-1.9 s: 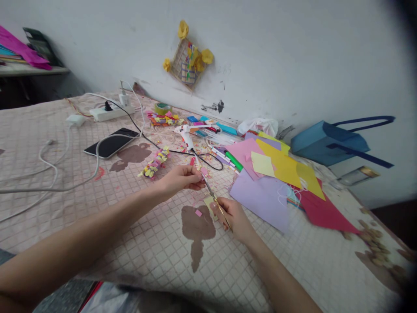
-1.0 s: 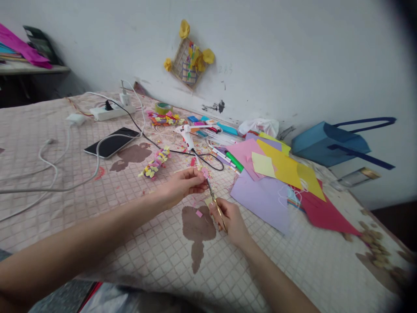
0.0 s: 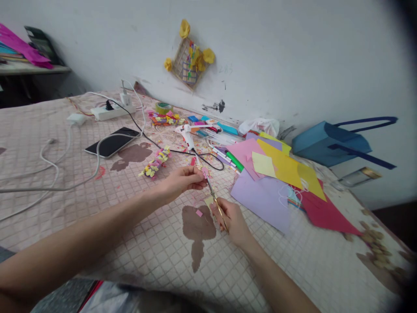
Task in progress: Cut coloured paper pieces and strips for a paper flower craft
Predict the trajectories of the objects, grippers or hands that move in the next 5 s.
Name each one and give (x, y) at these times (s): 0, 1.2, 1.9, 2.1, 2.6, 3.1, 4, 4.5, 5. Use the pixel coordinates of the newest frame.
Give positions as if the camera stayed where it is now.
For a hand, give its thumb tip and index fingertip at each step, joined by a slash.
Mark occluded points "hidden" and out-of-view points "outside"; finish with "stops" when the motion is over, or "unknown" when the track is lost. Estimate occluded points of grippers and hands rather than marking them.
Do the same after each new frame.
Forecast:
gold-handled scissors: (215, 200) (217, 200) (218, 203) (219, 203) (219, 203) (218, 204) (219, 204) (220, 198) (226, 191)
small pink paper piece: (205, 174) (203, 177) (201, 181) (200, 182) (200, 182) (200, 182) (199, 183) (203, 184) (214, 194)
left hand: (207, 177)/(202, 179) (204, 180)/(201, 180) (202, 183)/(199, 183) (202, 183)/(198, 183) (202, 185)/(198, 184) (202, 185)/(198, 184) (201, 185)/(197, 183) (204, 184)/(199, 184) (216, 197)/(212, 197)
right hand: (210, 204)/(217, 217) (216, 204)/(217, 219) (217, 206)/(224, 221) (217, 207)/(224, 221) (217, 207)/(222, 221) (217, 207)/(224, 222) (216, 209)/(225, 222) (218, 202)/(221, 216) (215, 197)/(216, 201)

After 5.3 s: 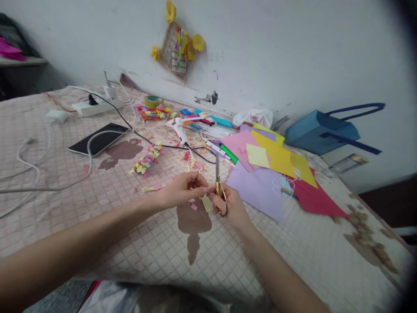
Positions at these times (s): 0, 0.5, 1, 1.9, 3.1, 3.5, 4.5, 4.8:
gold-handled scissors: (218, 185) (221, 184) (211, 192) (210, 192) (220, 184) stops
small pink paper piece: (209, 190) (204, 187) (200, 169) (198, 167) hidden hidden hidden hidden
small pink paper piece: (194, 207) (194, 207) (194, 207) (194, 207) (194, 207) (194, 207) (205, 191) (203, 186)
left hand: (211, 192)/(207, 191) (208, 187)/(202, 189) (202, 172)/(197, 175) (200, 173)/(195, 174) (187, 190)/(187, 193) (191, 191)/(194, 192) (208, 196)/(205, 197) (205, 188)/(201, 190)
right hand: (208, 193)/(209, 196) (215, 186)/(212, 196) (207, 194)/(210, 207) (205, 196)/(212, 209) (217, 185)/(215, 199) (215, 186)/(214, 199) (207, 193)/(208, 198) (211, 188)/(210, 199)

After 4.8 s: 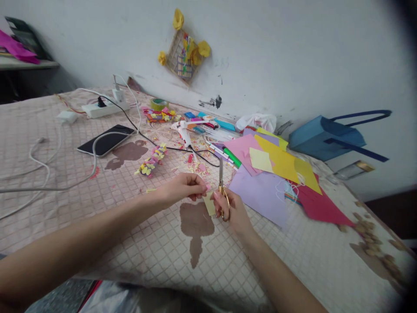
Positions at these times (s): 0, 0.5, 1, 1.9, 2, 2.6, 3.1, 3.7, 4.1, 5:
gold-handled scissors: (222, 189) (212, 195) (212, 196) (221, 188) stops
small pink paper piece: (207, 189) (203, 170) (202, 171) (208, 200) (209, 199) (209, 199) (209, 197) stops
left hand: (209, 190)/(205, 192) (205, 175)/(200, 178) (204, 175)/(200, 178) (211, 201)/(208, 204) (212, 199)/(209, 203) (212, 203)/(208, 205) (212, 199)/(208, 202) (212, 196)/(208, 200) stops
right hand: (215, 191)/(214, 202) (208, 198)/(209, 211) (208, 200)/(212, 212) (211, 197)/(212, 202) stops

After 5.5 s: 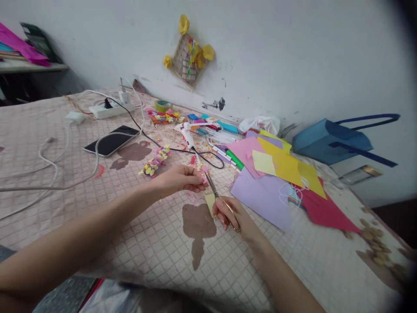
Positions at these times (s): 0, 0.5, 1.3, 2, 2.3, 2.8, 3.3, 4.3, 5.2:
gold-handled scissors: (218, 198) (216, 198) (216, 199) (224, 188) (224, 190) (225, 189) (226, 188) (214, 198) (214, 197)
small pink paper piece: (205, 181) (203, 177) (202, 177) (209, 190) (211, 194) (212, 196) (212, 196) (205, 172) (205, 172)
left hand: (207, 181)/(203, 183) (205, 180)/(201, 182) (205, 180)/(201, 181) (212, 191)/(207, 192) (215, 197)/(210, 199) (214, 199)/(210, 199) (215, 198)/(210, 200) (208, 176)/(203, 181) (207, 176)/(203, 180)
right hand: (216, 199)/(215, 216) (213, 202)/(214, 218) (213, 202)/(215, 217) (213, 198)/(213, 198) (213, 197)/(214, 201) (215, 197)/(216, 201) (215, 195)/(215, 199) (209, 201)/(210, 213) (209, 201)/(211, 214)

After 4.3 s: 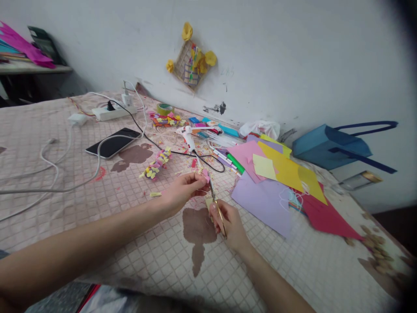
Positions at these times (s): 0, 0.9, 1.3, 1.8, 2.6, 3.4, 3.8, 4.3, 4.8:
gold-handled scissors: (215, 203) (215, 202) (215, 201) (230, 192) (230, 191) (229, 192) (222, 199) (217, 201) (217, 201)
small pink paper piece: (207, 177) (206, 176) (207, 176) (215, 197) (218, 198) (216, 203) (209, 186) (206, 176) (206, 176)
left hand: (209, 181)/(204, 185) (209, 180)/(204, 184) (208, 179)/(204, 183) (216, 199)/(211, 202) (217, 201)/(214, 200) (218, 205)/(213, 207) (212, 186)/(207, 190) (209, 180)/(204, 184) (210, 180)/(204, 184)
right hand: (210, 205)/(211, 218) (210, 205)/(212, 219) (210, 205)/(213, 218) (219, 197)/(218, 203) (220, 197)/(222, 206) (217, 200)/(218, 205) (219, 200)/(215, 214) (213, 204)/(216, 219) unknown

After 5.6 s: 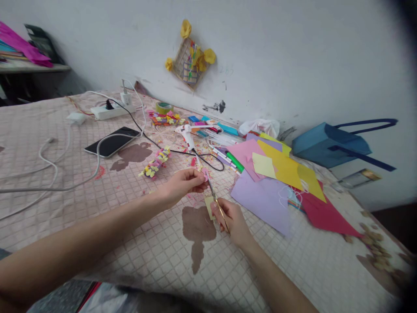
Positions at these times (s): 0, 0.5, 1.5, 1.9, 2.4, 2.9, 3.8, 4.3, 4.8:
gold-handled scissors: (216, 200) (216, 200) (217, 201) (217, 201) (219, 198) (222, 194) (223, 194) (225, 194) (217, 199)
small pink paper piece: (206, 176) (206, 175) (205, 176) (205, 176) (206, 176) (211, 204) (212, 203) (213, 198) (207, 179)
left hand: (208, 179)/(203, 182) (208, 178)/(203, 181) (208, 178)/(203, 182) (208, 178)/(204, 181) (208, 179)/(203, 182) (212, 207)/(210, 210) (214, 204)/(210, 206) (216, 199)/(211, 201) (209, 180)/(205, 183)
right hand: (212, 202)/(218, 218) (212, 203)/(217, 218) (213, 203)/(216, 217) (212, 203)/(217, 217) (216, 200)/(217, 213) (213, 205)/(213, 208) (214, 204)/(214, 207) (215, 199)/(216, 204) (213, 202)/(214, 215)

